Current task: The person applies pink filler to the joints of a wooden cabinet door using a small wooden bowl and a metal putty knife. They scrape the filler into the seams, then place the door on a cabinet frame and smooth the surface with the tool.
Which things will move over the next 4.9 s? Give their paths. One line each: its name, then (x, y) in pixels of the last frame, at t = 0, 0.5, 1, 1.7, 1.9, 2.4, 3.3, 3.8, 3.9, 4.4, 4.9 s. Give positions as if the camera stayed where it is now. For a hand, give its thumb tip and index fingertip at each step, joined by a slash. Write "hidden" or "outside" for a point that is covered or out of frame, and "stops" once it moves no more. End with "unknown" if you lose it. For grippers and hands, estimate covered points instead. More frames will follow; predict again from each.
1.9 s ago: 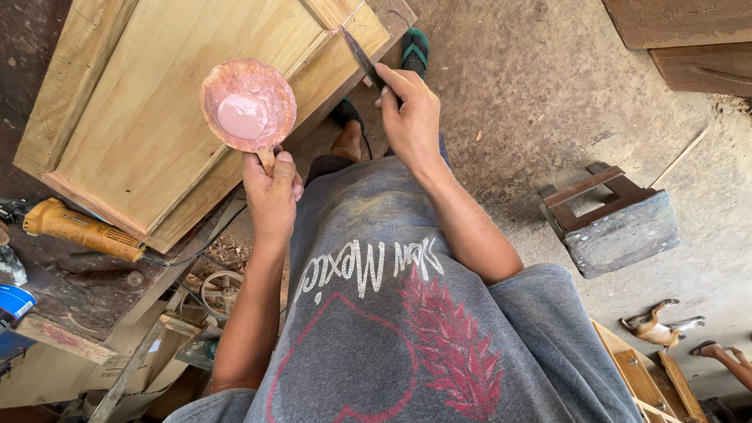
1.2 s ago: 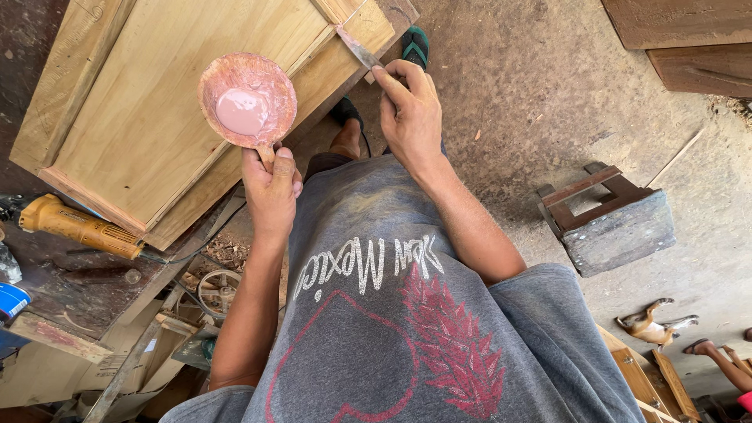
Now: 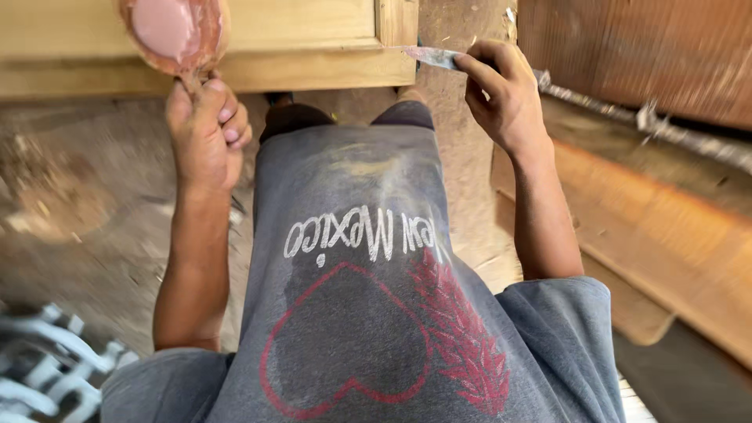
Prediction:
small wooden bowl of pink filler: (174, 28) (261, 174) (307, 225) (354, 226) (358, 222) (370, 219) (373, 160) (342, 106) (339, 100) (361, 72) (367, 70)
metal putty knife with black handle: (454, 60) (438, 23) (435, 7) outside outside outside outside outside outside outside outside
left hand: (217, 81)/(215, 77) (301, 200)/(301, 198) (347, 232)/(344, 231) (394, 226)/(390, 225) (397, 221)/(396, 222) (410, 217)/(409, 217) (419, 162)/(415, 167) (396, 116)/(387, 119) (395, 107)/(377, 108) (412, 50)/(394, 58) (417, 42)/(394, 60)
right hand: (472, 80)/(459, 54) (469, 28)/(444, 26) outside/(440, 8) outside outside outside outside outside outside outside outside

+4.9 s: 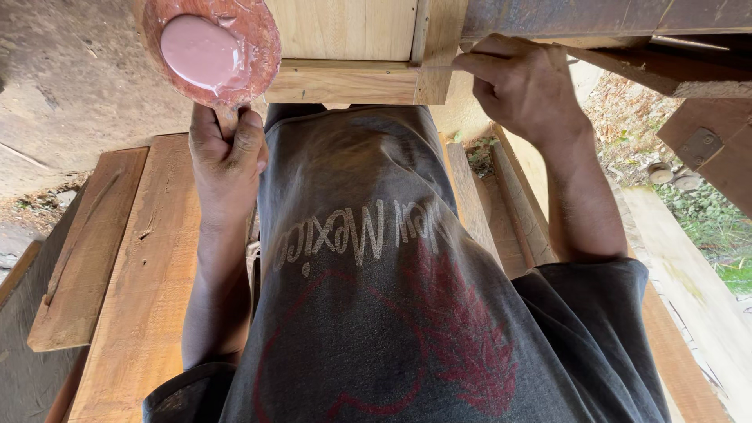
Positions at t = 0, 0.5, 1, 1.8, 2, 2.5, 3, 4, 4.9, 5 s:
small wooden bowl of pink filler: (213, 46) (239, 58) (355, 49) (379, 46) (394, 51) (405, 54) (411, 62) outside outside (325, 0)
metal putty knife with black handle: (452, 67) (467, 70) (468, 125) (467, 125) (447, 125) (484, 96) (493, 83) (414, 114) (394, 94) (390, 92)
left hand: (253, 114)/(233, 81) (276, 126)/(267, 102) (362, 126)/(341, 78) (380, 120)/(368, 77) (391, 120)/(377, 82) (395, 126)/(386, 88) (393, 130)/(388, 90) (294, 49)/(294, 30) (300, 75)/(301, 44) (302, 77)/(302, 46)
right hand: (487, 69)/(462, 66) (504, 69)/(484, 65) (479, 152)/(482, 126) (484, 148)/(483, 126) (467, 155)/(465, 134) (501, 122)/(503, 99) (514, 93)/(507, 80) (406, 139)/(415, 127) (372, 118)/(391, 105) (366, 113)/(386, 102)

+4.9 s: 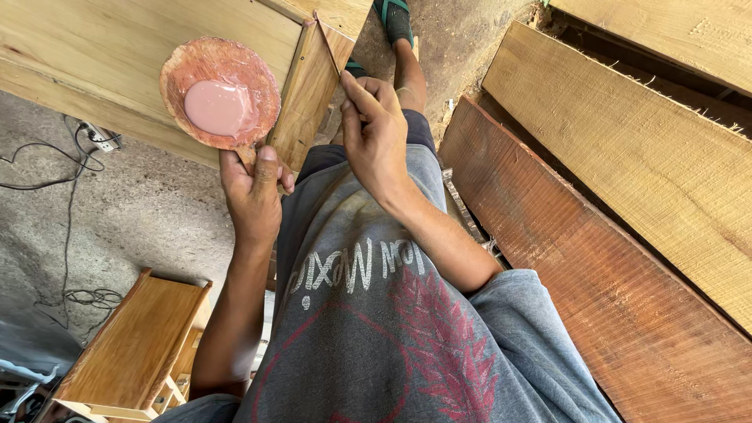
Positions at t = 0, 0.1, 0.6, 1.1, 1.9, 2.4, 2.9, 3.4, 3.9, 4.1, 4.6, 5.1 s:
small wooden bowl of pink filler: (220, 94) (222, 94) (220, 87) (215, 81) (215, 80) (206, 81) (199, 71) (201, 63) (205, 66) (201, 67) (204, 77) (196, 72)
metal putty knife with black handle: (336, 65) (331, 69) (337, 68) (335, 67) (342, 72) (355, 43) (343, 70) (351, 71) (339, 90) (365, 74) (365, 22) (361, 46)
left hand: (267, 148)/(256, 128) (268, 148)/(258, 128) (267, 143)/(258, 126) (264, 139)/(255, 126) (261, 135)/(253, 121) (255, 134)/(245, 121) (250, 126)/(238, 113) (252, 120)/(238, 111) (256, 123)/(243, 112) (253, 124)/(241, 115) (255, 129)/(243, 116) (249, 123)/(234, 111)
right hand: (349, 101)/(346, 74) (340, 105)/(338, 78) (353, 107)/(347, 79) (353, 106)/(348, 78) (364, 104)/(354, 78) (383, 77)/(367, 47) (364, 99)/(356, 77) (367, 100)/(359, 73) (356, 109)/(345, 89) (373, 97)/(375, 64) (399, 35)/(379, 15) (389, 65)/(373, 48)

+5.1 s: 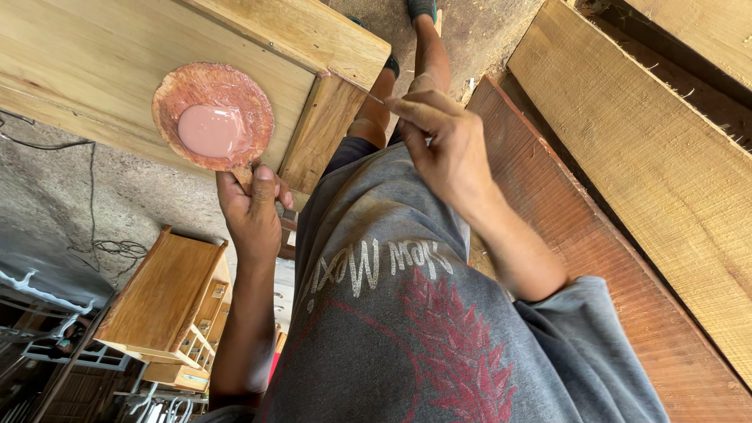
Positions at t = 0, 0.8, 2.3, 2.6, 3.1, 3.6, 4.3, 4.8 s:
small wooden bowl of pink filler: (213, 116) (217, 116) (216, 113) (216, 116) (216, 124) (217, 151) (194, 206) (215, 204)
metal putty knife with black handle: (376, 99) (365, 118) (360, 121) (360, 119) (371, 115) (274, 174) (318, 85) (335, 73)
left hand: (264, 166)/(249, 149) (266, 167)/(254, 149) (265, 163)/(253, 149) (263, 168)/(253, 149) (261, 177)/(250, 154) (256, 206)/(265, 204) (221, 221)/(231, 212) (239, 212)/(242, 206)
right hand: (404, 118)/(389, 103) (380, 148)/(374, 124) (376, 153)/(368, 126) (367, 151)/(363, 124) (397, 145)/(381, 131) (300, 191)/(280, 189) (343, 91)/(325, 90) (359, 68)/(341, 76)

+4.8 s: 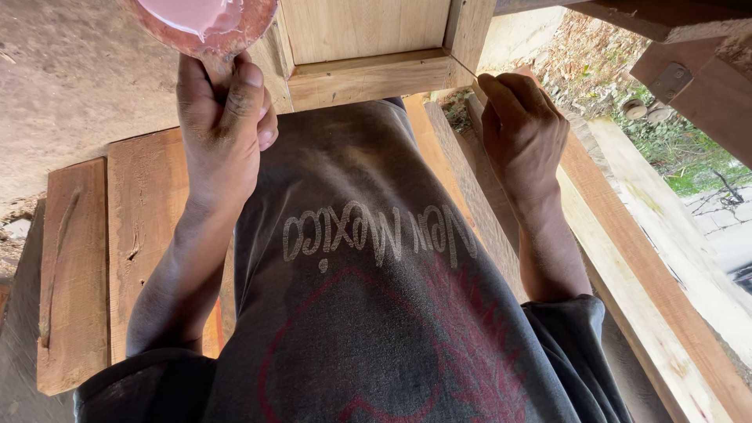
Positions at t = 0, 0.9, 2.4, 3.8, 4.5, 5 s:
small wooden bowl of pink filler: (202, 16) (210, 21) (277, 148) (297, 139) (309, 140) (314, 142)
metal putty knife with black handle: (474, 74) (470, 83) (496, 40) (505, 35) (501, 37) (497, 44)
left hand: (252, 68)/(245, 61) (254, 81)/(238, 42) (306, 159)/(308, 152) (337, 156)/(333, 152) (351, 164)/(346, 158) (359, 167)/(349, 158)
right hand: (498, 93)/(484, 83) (495, 90)/(480, 81) (525, 54)/(507, 42) (534, 35)/(515, 33) (525, 36)/(508, 39) (526, 44)/(512, 46)

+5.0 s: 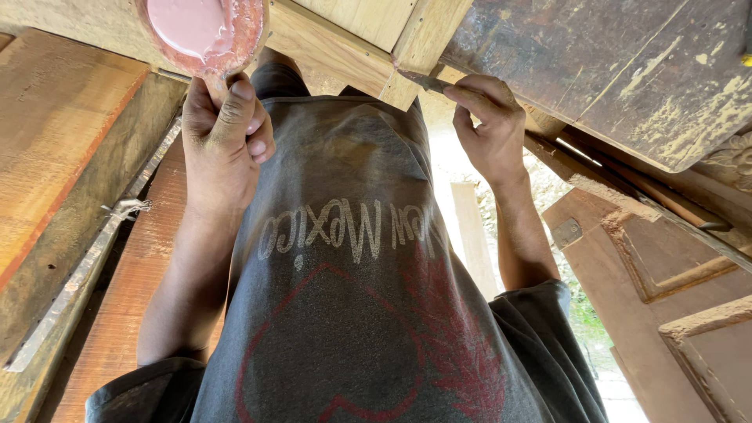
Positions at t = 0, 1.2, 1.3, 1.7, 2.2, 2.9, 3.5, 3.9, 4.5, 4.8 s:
small wooden bowl of pink filler: (202, 26) (204, 30) (202, 34) (204, 35) (205, 32) (198, 40) (195, 36) (201, 39) (215, 9) outside
metal putty knife with black handle: (438, 86) (427, 91) (429, 88) (433, 83) (432, 88) (432, 82) (423, 93) (431, 81) (434, 85) (425, 93)
left hand: (241, 84)/(241, 81) (242, 96)/(245, 90) (242, 98)/(243, 89) (243, 98)/(243, 89) (244, 95)/(245, 88) (238, 103)/(240, 95) (236, 101)/(237, 87) (240, 100)/(241, 90) (247, 79)/(245, 77) (198, 60)/(198, 60)
right hand: (461, 101)/(448, 92) (450, 113)/(437, 101) (454, 109)/(441, 97) (457, 102)/(442, 90) (455, 105)/(441, 96) (451, 105)/(439, 89) (447, 110)/(432, 96) (456, 93)/(440, 85) (455, 111)/(448, 88) (446, 120)/(437, 102)

